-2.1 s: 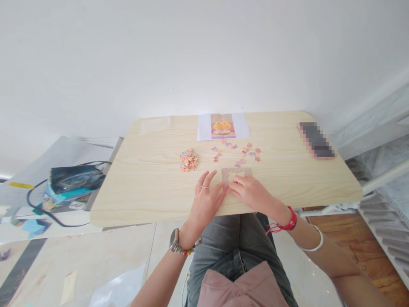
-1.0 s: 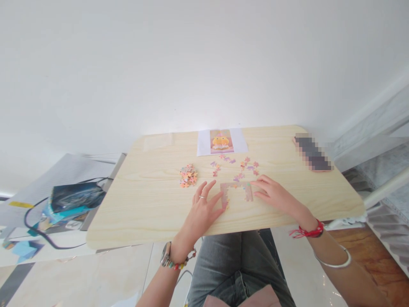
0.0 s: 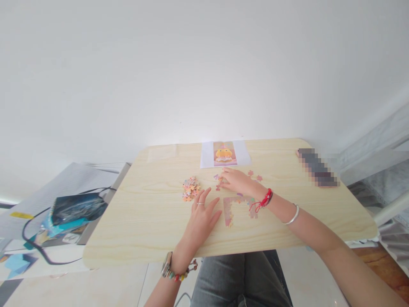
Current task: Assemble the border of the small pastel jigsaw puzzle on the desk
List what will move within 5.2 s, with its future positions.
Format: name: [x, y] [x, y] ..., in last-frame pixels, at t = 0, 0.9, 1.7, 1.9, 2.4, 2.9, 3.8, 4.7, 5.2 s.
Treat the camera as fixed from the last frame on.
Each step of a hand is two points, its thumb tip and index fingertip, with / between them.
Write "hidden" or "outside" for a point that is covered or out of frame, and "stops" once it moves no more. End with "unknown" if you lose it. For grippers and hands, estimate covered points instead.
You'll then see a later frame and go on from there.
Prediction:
pink-purple puzzle piece: [218, 188] [218, 190] [229, 197] [243, 205] [256, 220] [256, 216] [259, 185] stops
left hand: [218, 210]/[220, 201] [212, 210]/[215, 202] [214, 211]/[216, 203] [217, 212]/[219, 204] [221, 214]/[222, 207] [220, 214]/[221, 206] [216, 206]/[218, 199] [212, 206]/[215, 199] [221, 185]/[224, 179]
right hand: [222, 184]/[222, 183] [219, 190]/[218, 185] [231, 199]/[231, 195] [244, 207]/[244, 205] [257, 223]/[258, 221] [259, 218]/[258, 216] [260, 185]/[259, 187] [243, 173]/[238, 175] [263, 174]/[258, 172]

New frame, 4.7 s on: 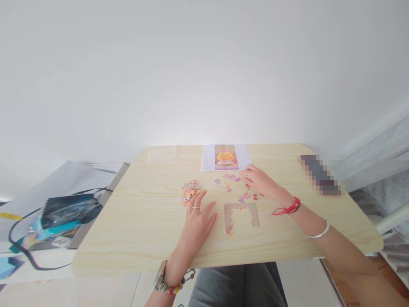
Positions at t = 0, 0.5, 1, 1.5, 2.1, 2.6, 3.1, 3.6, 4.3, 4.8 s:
pink puzzle edge piece: [253, 178] [253, 178] [254, 177] [255, 177] [257, 229] [257, 227] [257, 229] [257, 228] hidden hidden
left hand: [213, 212]/[216, 204] [222, 190]/[226, 184] [222, 187]/[225, 181] [223, 206]/[226, 199] [244, 239]/[249, 231] [246, 237]/[253, 228] [248, 236]/[257, 226] [250, 236]/[257, 227] [224, 223]/[225, 206] [223, 219]/[226, 205]
right hand: [245, 178]/[240, 180] [265, 179]/[260, 178] [254, 178]/[253, 179] [255, 180]/[257, 183] [260, 234]/[261, 235] [258, 229]/[260, 230] [259, 228]/[261, 232] [260, 230]/[260, 233] [257, 222]/[251, 208] [257, 219]/[250, 205]

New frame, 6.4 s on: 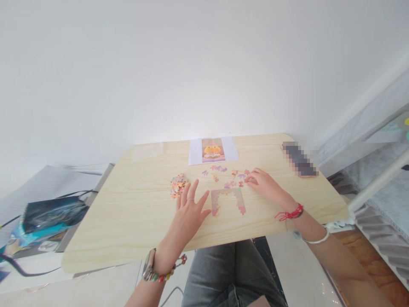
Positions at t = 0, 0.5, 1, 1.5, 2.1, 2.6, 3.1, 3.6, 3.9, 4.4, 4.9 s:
pink-purple puzzle piece: [247, 181] [247, 181] [247, 181] [247, 181] [241, 184] [241, 185] [242, 183] [242, 183] [243, 182] [243, 211] [243, 215]
left hand: [206, 209]/[209, 194] [203, 208]/[205, 194] [205, 214]/[206, 200] [205, 215]/[207, 201] [201, 212]/[203, 199] [199, 212]/[201, 200] [202, 215]/[204, 202] [203, 217]/[205, 204] [205, 217]/[207, 203] [209, 220]/[213, 205] [213, 224]/[218, 209]
right hand: [249, 182]/[246, 183] [251, 174]/[247, 172] [252, 174]/[251, 176] [253, 177]/[252, 178] [245, 182]/[245, 184] [243, 185]/[243, 188] [244, 185]/[244, 187] [245, 183]/[245, 186] [243, 183]/[245, 185] [248, 210]/[249, 213] [246, 216]/[245, 218]

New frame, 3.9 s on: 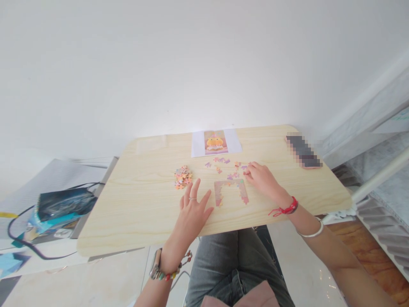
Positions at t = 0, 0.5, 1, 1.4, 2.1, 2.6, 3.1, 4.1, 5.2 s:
pink-purple puzzle piece: [246, 173] [246, 201] [246, 204] [246, 204] [253, 181] [254, 183] [257, 190] [225, 207] [238, 169]
left hand: [209, 206]/[210, 194] [213, 210]/[216, 196] [217, 213]/[221, 199] [220, 213]/[223, 199] [215, 209]/[219, 195] [211, 207]/[213, 194] [212, 210]/[214, 196] [209, 214]/[213, 203] [207, 198]/[211, 188]
right hand: [246, 174]/[247, 176] [250, 200]/[252, 203] [249, 205]/[248, 207] [249, 204]/[247, 207] [256, 182]/[255, 183] [255, 183]/[256, 186] [261, 187]/[255, 191] [229, 206]/[232, 211] [240, 169]/[241, 174]

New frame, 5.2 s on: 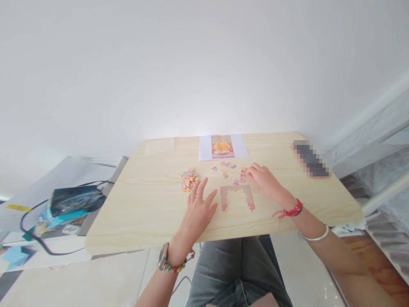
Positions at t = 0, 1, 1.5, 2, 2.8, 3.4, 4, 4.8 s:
orange puzzle edge piece: [225, 174] [224, 174] [221, 184] [227, 207] [227, 214] [227, 213] [233, 206] [241, 216]
left hand: [213, 202]/[217, 193] [209, 202]/[213, 193] [215, 199]/[215, 191] [223, 212]/[224, 208] [222, 216]/[226, 210] [222, 216]/[224, 211] [233, 210]/[231, 207] [235, 217]/[243, 214]
right hand: [247, 174]/[248, 179] [225, 178]/[224, 175] [225, 179]/[228, 183] [229, 204]/[231, 208] [229, 217]/[228, 217] [230, 216]/[229, 216] [235, 204]/[235, 208] [243, 217]/[243, 222]

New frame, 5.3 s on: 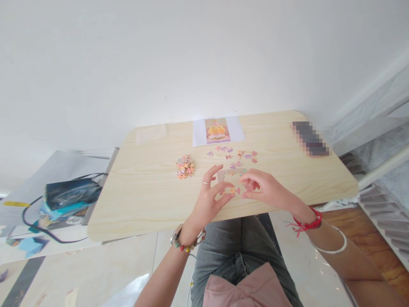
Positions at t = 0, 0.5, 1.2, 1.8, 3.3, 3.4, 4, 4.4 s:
orange puzzle edge piece: [235, 191] [247, 193] [248, 195] [249, 194] hidden hidden hidden hidden
left hand: [232, 193]/[233, 189] [235, 198]/[238, 191] [243, 200]/[246, 196] [244, 198]/[251, 191] [219, 190]/[218, 175] stops
right hand: [241, 193]/[240, 186] [252, 195]/[248, 194] [253, 194]/[248, 192] [254, 195]/[250, 194] [249, 188]/[242, 175] [248, 191]/[241, 171] [247, 193]/[240, 173] [247, 194]/[240, 174]

